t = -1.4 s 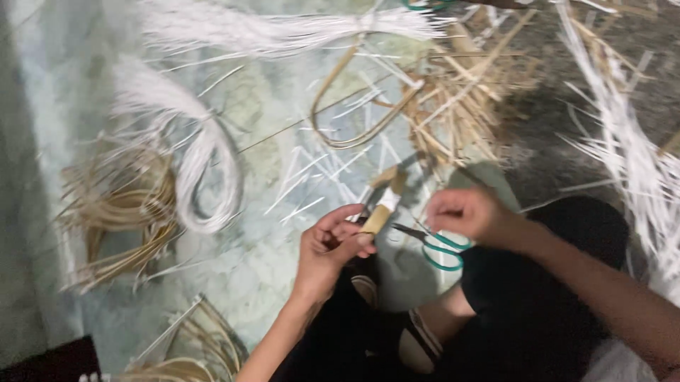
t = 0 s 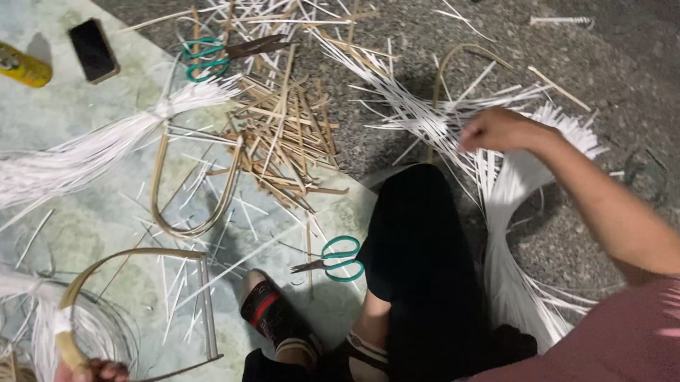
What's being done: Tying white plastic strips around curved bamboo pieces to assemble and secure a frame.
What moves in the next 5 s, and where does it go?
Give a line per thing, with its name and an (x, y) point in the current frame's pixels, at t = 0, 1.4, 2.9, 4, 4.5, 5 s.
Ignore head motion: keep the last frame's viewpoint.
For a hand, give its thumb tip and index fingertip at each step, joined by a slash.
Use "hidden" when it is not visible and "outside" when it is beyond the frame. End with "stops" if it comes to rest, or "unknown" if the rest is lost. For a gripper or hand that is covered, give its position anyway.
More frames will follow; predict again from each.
curved bamboo frame with white ties: (90, 297) (166, 263) (250, 280) (263, 275) (238, 265) (251, 280)
white plastic strip: hidden hidden (334, 219) (269, 299) (240, 312) (260, 306)
left hand: (88, 350)/(97, 349) (155, 332)/(163, 329) (249, 326)/(248, 307) (262, 315)/(263, 300) (258, 313)/(262, 299) (245, 311)/(253, 307)
right hand: (462, 150)/(464, 148) (509, 198)/(520, 200) (354, 226)/(354, 224) (291, 300)/(284, 297) (259, 316)/(244, 311) (277, 304)/(264, 312)

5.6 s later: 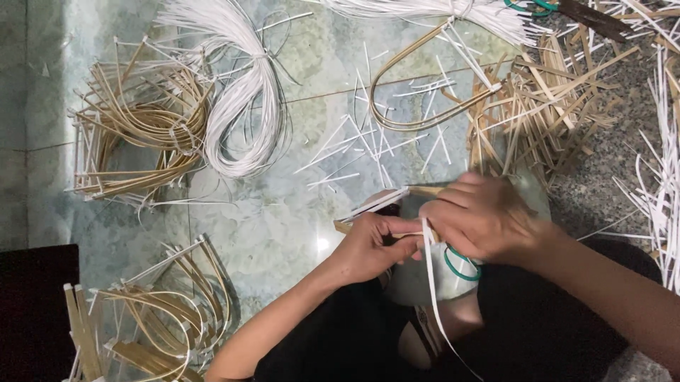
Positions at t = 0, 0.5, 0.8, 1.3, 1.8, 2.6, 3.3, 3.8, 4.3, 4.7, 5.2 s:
curved bamboo frame with white ties: (423, 195) (440, 232) (425, 193) (402, 197) (442, 245) (406, 195) (413, 194) (411, 225) (438, 245) (465, 251) (434, 213)
white plastic strip: (430, 271) (377, 237) (419, 229) (434, 277) (415, 202) (448, 273) (419, 227) (415, 190) (438, 199) (429, 194) (443, 168)
left hand: (419, 243)/(433, 231) (416, 241)/(421, 239) (415, 222)/(421, 223) (419, 238)/(430, 234) (420, 249)/(429, 241) (416, 240)/(428, 233) (414, 225)/(416, 230) (416, 241)/(429, 230) (422, 257)/(434, 244) (407, 262)/(414, 253) (418, 196)/(406, 177)
right hand: (438, 222)/(431, 214) (430, 207)/(437, 212) (430, 238)/(424, 235) (429, 223)/(426, 213) (428, 223)/(433, 229) (431, 224)/(427, 212) (439, 221)/(433, 215) (431, 225)/(437, 222) (444, 210)/(448, 212) (436, 231)/(427, 236) (422, 179)/(418, 173)

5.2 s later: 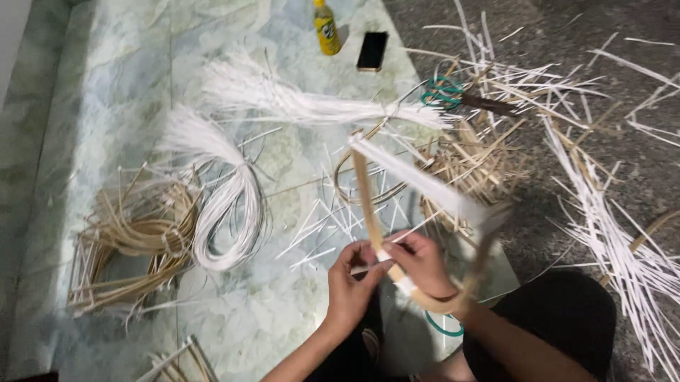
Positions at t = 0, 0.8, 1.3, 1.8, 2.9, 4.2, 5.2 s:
curved bamboo frame with white ties: (402, 278) (363, 250) (377, 261) (376, 259) (378, 258) (330, 231) (315, 235)
small green-handled scissors: (443, 320) (443, 320) (443, 320) (443, 320) (443, 320) hidden (443, 305)
white plastic strip: (402, 238) (394, 235) (363, 266) (366, 268) (363, 258) (372, 276) (365, 262)
left hand: (384, 264)/(372, 248) (368, 275)/(368, 261) (362, 271)/(370, 258) (360, 271)/(371, 260) (359, 267)/(365, 253) (354, 263)/(353, 240) (336, 261)/(335, 243)
right hand: (387, 249)/(384, 245) (407, 221)/(404, 214) (365, 272)/(367, 250) (374, 268)/(367, 263) (372, 280)/(374, 255) (379, 283)/(375, 273) (459, 316)/(459, 297)

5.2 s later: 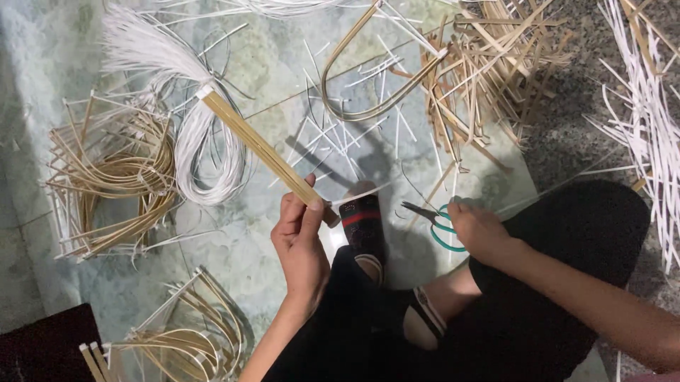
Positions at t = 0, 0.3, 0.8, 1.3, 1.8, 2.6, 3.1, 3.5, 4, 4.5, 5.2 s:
curved bamboo frame with white ties: (287, 175) (280, 172) (282, 175) (310, 192) (335, 171) (385, 185) (370, 197) (374, 188) (383, 191) (375, 205) (362, 195)
small green-handled scissors: (441, 223) (421, 228) (377, 238) (443, 237) stops
white plastic strip: (351, 198) (348, 193) (349, 192) (290, 178) (343, 129) hidden hidden hidden hidden hidden hidden
white plastic strip: hidden hidden hidden hidden hidden (377, 209) (374, 214) (365, 210) (398, 252) (364, 253) (397, 260)
left hand: (316, 202)/(313, 180) (325, 204)/(315, 184) (326, 206)/(318, 188) (296, 195)/(298, 170) (330, 201)/(335, 189) (365, 220)/(368, 199) (372, 222)/(380, 207) (365, 213)/(374, 208) (365, 215)/(367, 214) (379, 238)/(381, 222) (370, 217)/(376, 214)
right hand: (457, 233)/(457, 214) (428, 248)/(424, 234) (368, 248)/(381, 228) (468, 206)/(473, 205) (563, 142)/(566, 138) (389, 211)/(378, 204) (377, 212)/(371, 203) (387, 221)/(369, 215) (386, 236)/(380, 232) (378, 202)/(379, 198) (379, 229)/(375, 228)

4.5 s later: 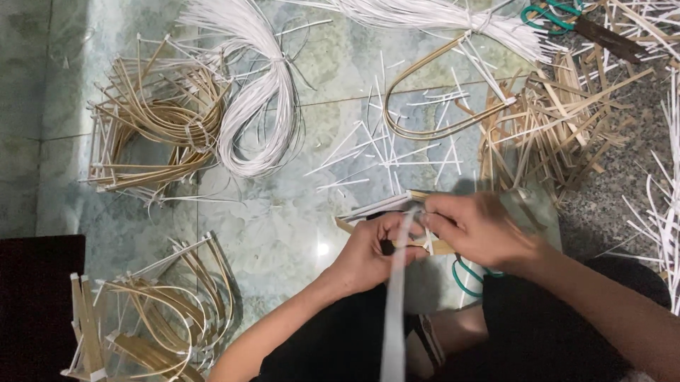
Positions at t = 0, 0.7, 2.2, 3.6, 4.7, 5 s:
curved bamboo frame with white ties: (425, 223) (411, 208) (406, 213) (427, 239) (451, 245) (406, 212)
white plastic strip: (399, 265) (436, 282) (402, 171) (434, 232) (451, 188) (454, 169)
left hand: (420, 255)/(425, 241) (413, 233)/(419, 232) (417, 241)/(427, 241) (423, 253)/(432, 248) (412, 231)/(418, 214) (414, 194)/(414, 193)
right hand: (429, 221)/(430, 217) (425, 247)/(423, 244) (423, 223)/(430, 218) (435, 221)/(443, 220) (431, 208)/(425, 208) (425, 185)/(420, 183)

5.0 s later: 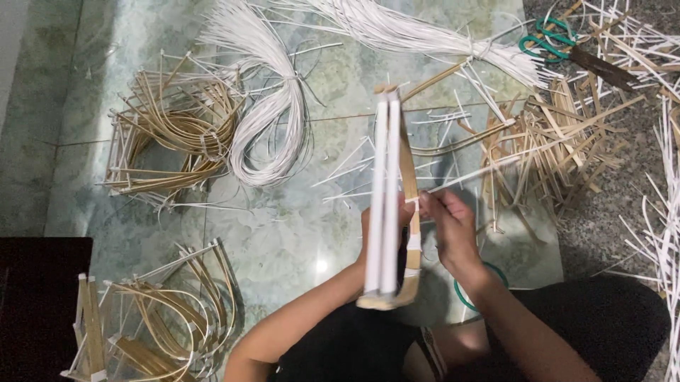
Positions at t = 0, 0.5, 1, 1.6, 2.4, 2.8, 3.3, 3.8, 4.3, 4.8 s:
curved bamboo frame with white ties: (409, 223) (407, 207) (410, 208) (410, 207) (377, 189) (378, 175) (379, 175) (394, 190) (402, 199) (409, 195)
small green-handled scissors: (475, 285) (475, 285) (475, 285) (475, 285) (477, 294) (477, 280) (476, 281) (474, 269) (465, 264) (465, 264)
white plastic strip: (457, 183) (442, 177) (403, 210) (393, 212) (399, 221) (395, 217) (393, 220) (409, 233) (410, 208) (404, 208)
left hand: (418, 205)/(417, 205) (398, 209)/(407, 202) (396, 210)/(405, 204) (391, 210)/(398, 205) (362, 195)/(367, 186) (362, 186)/(369, 176) (365, 187)/(373, 176) (380, 198)/(388, 189) (388, 208)/(398, 200) (393, 209)/(403, 203)
right hand: (429, 197)/(423, 195) (454, 173)/(454, 164) (417, 203)/(416, 192) (429, 209)/(430, 205) (478, 301)/(474, 284) (472, 288)/(460, 278) (475, 297)/(465, 286) (466, 260)/(469, 264) (420, 208)/(421, 199) (414, 207)/(411, 197)

